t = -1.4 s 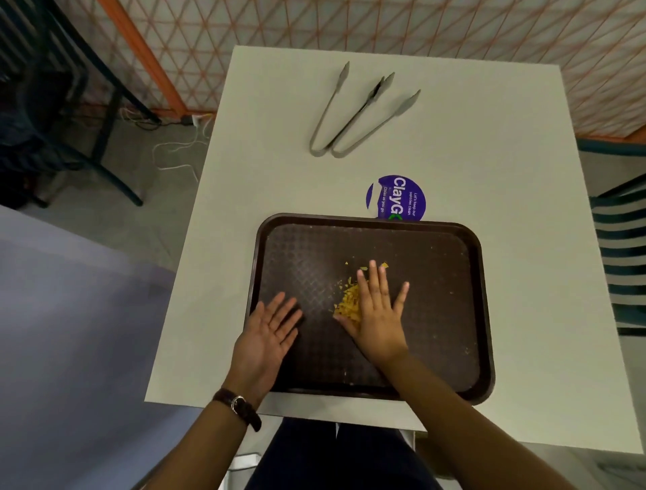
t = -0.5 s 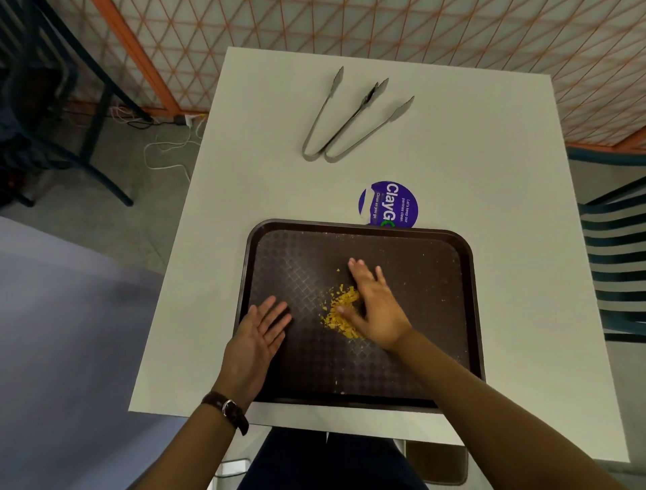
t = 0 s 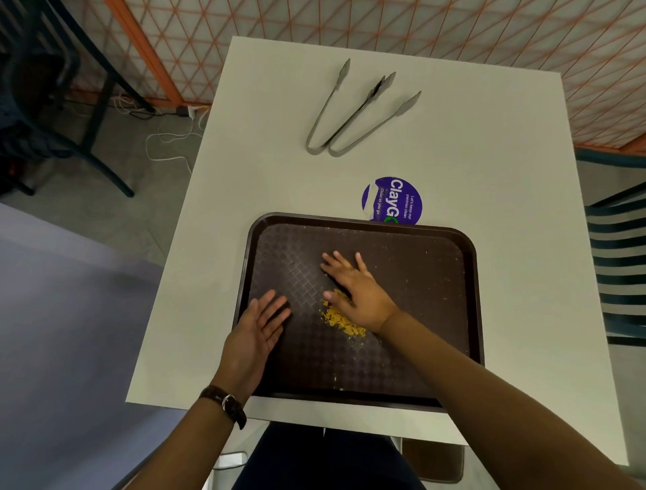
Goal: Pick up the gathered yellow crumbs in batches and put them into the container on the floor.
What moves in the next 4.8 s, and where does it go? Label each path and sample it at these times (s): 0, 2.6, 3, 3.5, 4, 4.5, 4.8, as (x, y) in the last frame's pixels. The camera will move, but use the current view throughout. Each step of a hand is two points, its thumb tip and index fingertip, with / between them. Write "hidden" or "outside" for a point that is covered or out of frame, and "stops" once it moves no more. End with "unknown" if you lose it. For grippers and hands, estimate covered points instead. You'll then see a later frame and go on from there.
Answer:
handful of yellow crumbs: (343, 316) (365, 317) (375, 303) (416, 354) (453, 469) (413, 423) (413, 423)
right hand: (326, 291)/(322, 264) (384, 306)/(365, 293) (393, 293)/(369, 280) (459, 380)/(445, 367) outside (471, 483)/(455, 469) outside

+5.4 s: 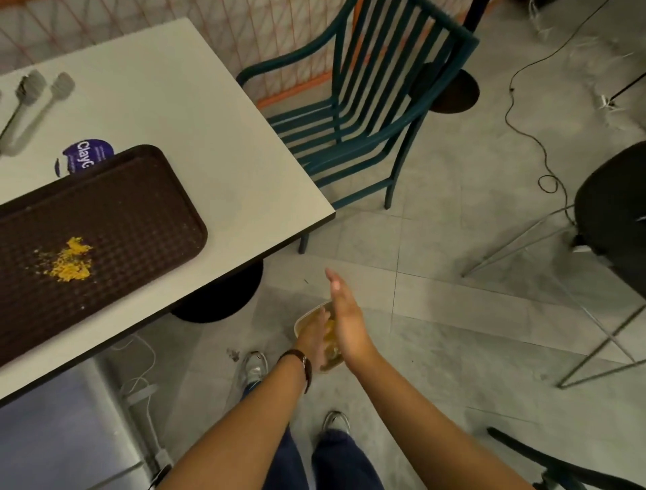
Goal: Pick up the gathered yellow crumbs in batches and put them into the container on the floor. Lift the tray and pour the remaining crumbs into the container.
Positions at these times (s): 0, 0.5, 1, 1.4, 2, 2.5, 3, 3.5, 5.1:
brown plastic tray: (76, 248) (76, 248) (76, 248) (105, 245) (133, 282) (281, 318) (439, 378) (378, 380) (356, 365)
pile of yellow crumbs: (71, 263) (71, 263) (71, 263) (71, 263) (108, 283) (254, 301) (410, 352) (359, 359) hidden
left hand: (328, 309)/(335, 304) (267, 295)/(281, 276) outside outside outside (158, 422)/(155, 400) (355, 455)/(350, 425) (322, 428)/(318, 415) (319, 434)/(323, 422)
right hand: (356, 286)/(347, 273) (318, 344)/(325, 337) (129, 261)/(133, 246) (89, 169)/(82, 153) (216, 212)/(217, 209) (379, 327)/(376, 317) (558, 431)/(555, 418) (435, 394)/(435, 383) (392, 344)/(383, 329)

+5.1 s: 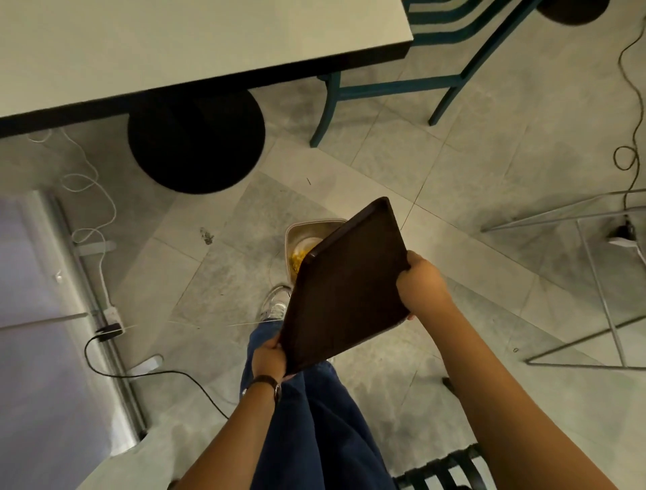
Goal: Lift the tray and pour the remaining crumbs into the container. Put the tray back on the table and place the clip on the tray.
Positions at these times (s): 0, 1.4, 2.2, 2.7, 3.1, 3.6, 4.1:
brown plastic tray: (348, 288) (129, 235) outside outside outside outside outside
left hand: (282, 348)/(291, 338) outside outside outside outside outside outside
right hand: (411, 277)/(401, 256) (400, 323)/(390, 253) (182, 103)/(255, 93) (217, 63)/(231, 48) outside outside outside

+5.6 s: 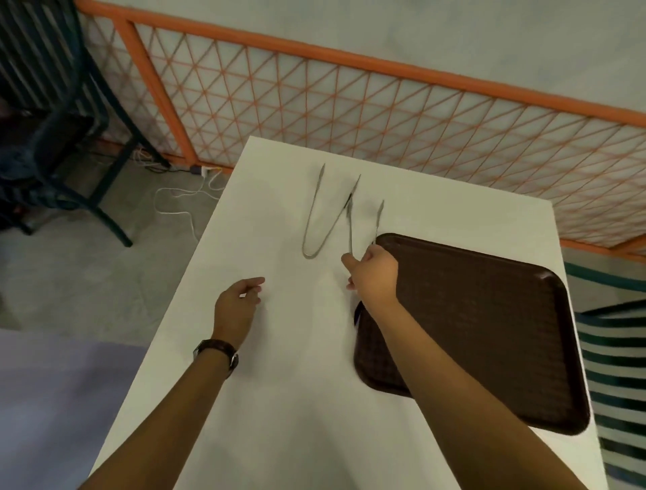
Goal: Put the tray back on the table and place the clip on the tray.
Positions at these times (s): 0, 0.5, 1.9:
metal tongs: (364, 237) (421, 323) (506, 334)
metal tongs: (324, 215) (318, 208) (367, 317)
left hand: (253, 289)/(265, 281) (337, 243)/(299, 218) (382, 372)/(349, 337)
right hand: (347, 257)/(366, 266) (424, 375)/(443, 400) (508, 377)/(535, 370)

